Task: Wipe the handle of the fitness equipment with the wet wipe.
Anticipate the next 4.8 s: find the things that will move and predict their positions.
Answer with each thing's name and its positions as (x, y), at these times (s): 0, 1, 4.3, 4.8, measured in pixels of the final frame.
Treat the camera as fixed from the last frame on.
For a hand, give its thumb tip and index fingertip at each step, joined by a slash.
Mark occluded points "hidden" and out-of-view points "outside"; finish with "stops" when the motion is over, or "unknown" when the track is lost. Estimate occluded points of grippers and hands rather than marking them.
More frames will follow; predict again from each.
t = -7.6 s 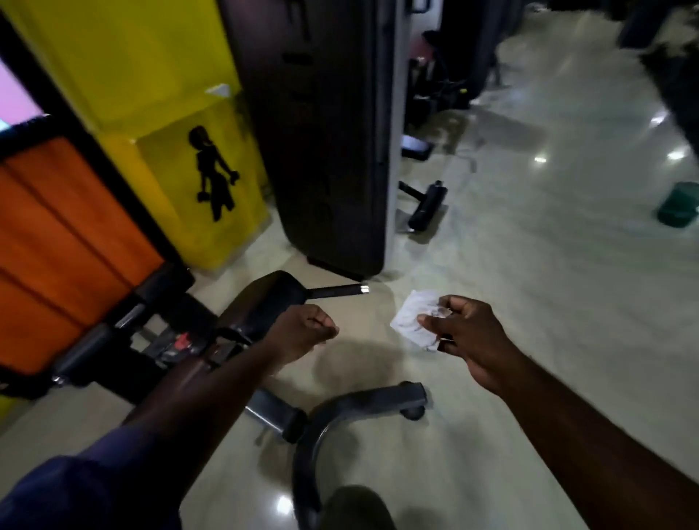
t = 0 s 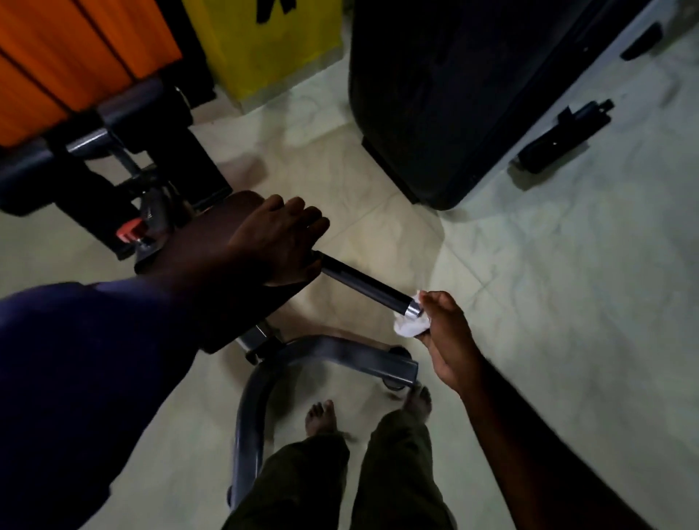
white wet wipe: (413, 322) (394, 318) (363, 271) (475, 256)
right hand: (416, 298)/(408, 298) (384, 284)/(384, 299) (382, 273)/(353, 262) unknown

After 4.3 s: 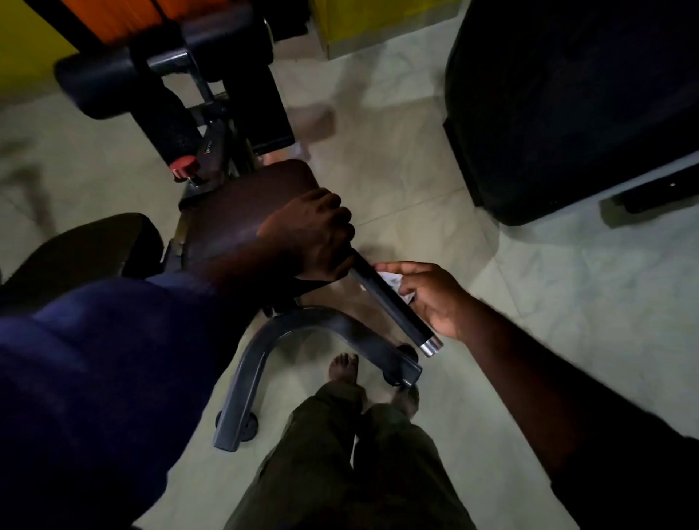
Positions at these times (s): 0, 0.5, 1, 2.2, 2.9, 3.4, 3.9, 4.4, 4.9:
white wet wipe: (393, 284) (521, 317) outside outside outside outside outside outside outside

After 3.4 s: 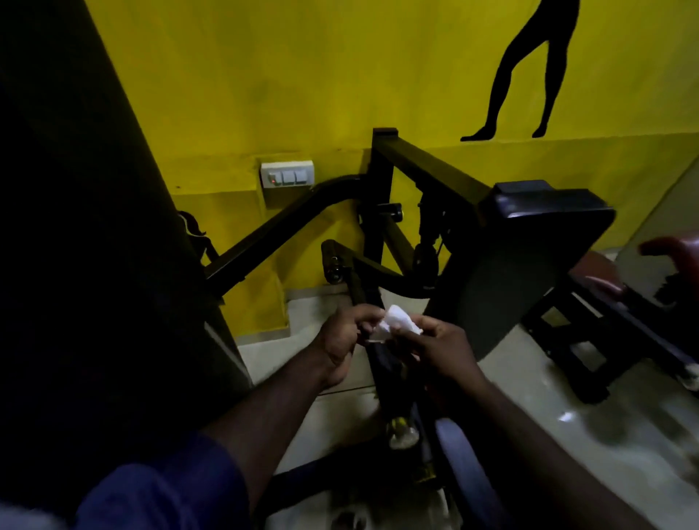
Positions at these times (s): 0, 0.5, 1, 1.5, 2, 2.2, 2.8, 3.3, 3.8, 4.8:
white wet wipe: (394, 325) (350, 269) (349, 278) (368, 293) (348, 293) (349, 298) (361, 294) (354, 276) (356, 297) (372, 307)
left hand: (385, 317)/(387, 327) (343, 257)/(350, 258) (344, 258)/(353, 264) (351, 257)/(355, 263) stops
right hand: (392, 329)/(393, 321) (359, 272)/(354, 268) (351, 285)/(343, 287) (360, 287)/(360, 293) (355, 297)/(340, 291) (357, 295)/(343, 296) (367, 321)/(355, 301) (360, 315)/(358, 319) (363, 318)/(353, 304) (371, 308)/(360, 311)

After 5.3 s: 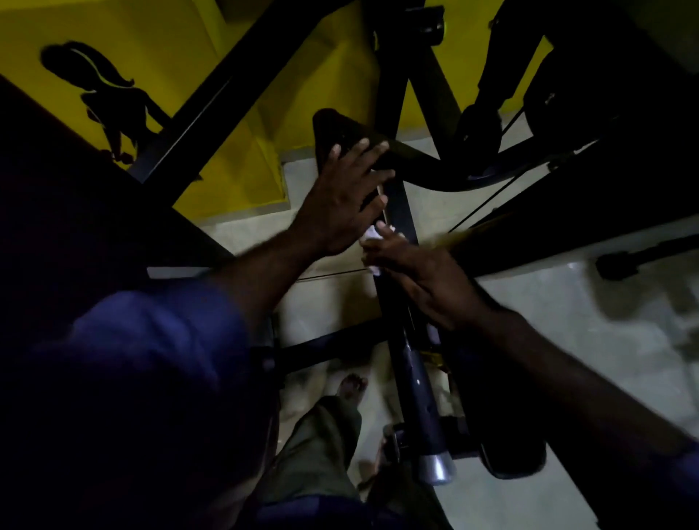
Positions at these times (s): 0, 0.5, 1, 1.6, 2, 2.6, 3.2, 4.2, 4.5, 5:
white wet wipe: (374, 242) (393, 315) (417, 362) (438, 407) (444, 419) hidden hidden (455, 424) (457, 477) (421, 429)
left hand: (380, 202)/(386, 183) (379, 270)/(381, 239) (383, 302)/(393, 267) (334, 338)/(339, 316) (342, 354)/(351, 338) (338, 357)/(351, 338) (334, 277)/(343, 273) (380, 305)/(369, 292) (424, 359)/(394, 302) (429, 365)/(391, 304)
right hand: (393, 287)/(370, 263) (419, 343)/(386, 313) (429, 381)/(418, 346) (427, 388)/(399, 414) (439, 431)/(415, 412) (412, 397)/(396, 381) (383, 296)/(375, 292) (438, 408)/(408, 432) (476, 478)/(441, 429) (411, 437)/(417, 443)

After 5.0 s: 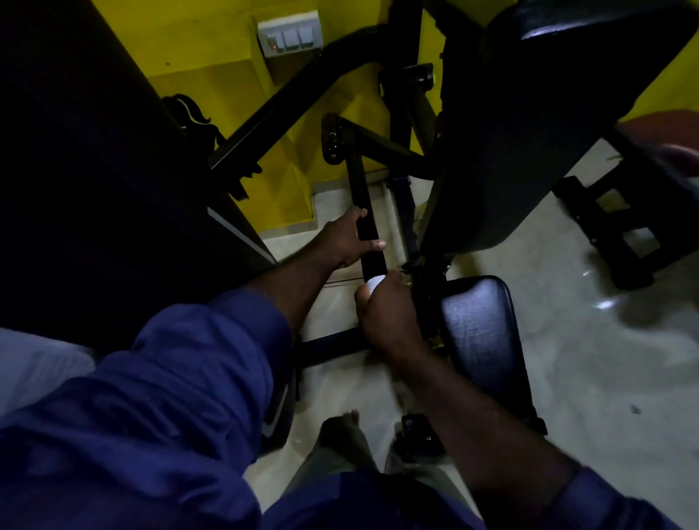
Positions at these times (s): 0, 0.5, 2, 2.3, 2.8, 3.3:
white wet wipe: (376, 283) (374, 283) (385, 288) (380, 301) (377, 297) (388, 289)
right hand: (367, 286)/(374, 297) (359, 300)/(371, 312) (374, 306)/(380, 291) (384, 301)/(391, 293) (363, 296)/(367, 295) (354, 281)/(374, 280)

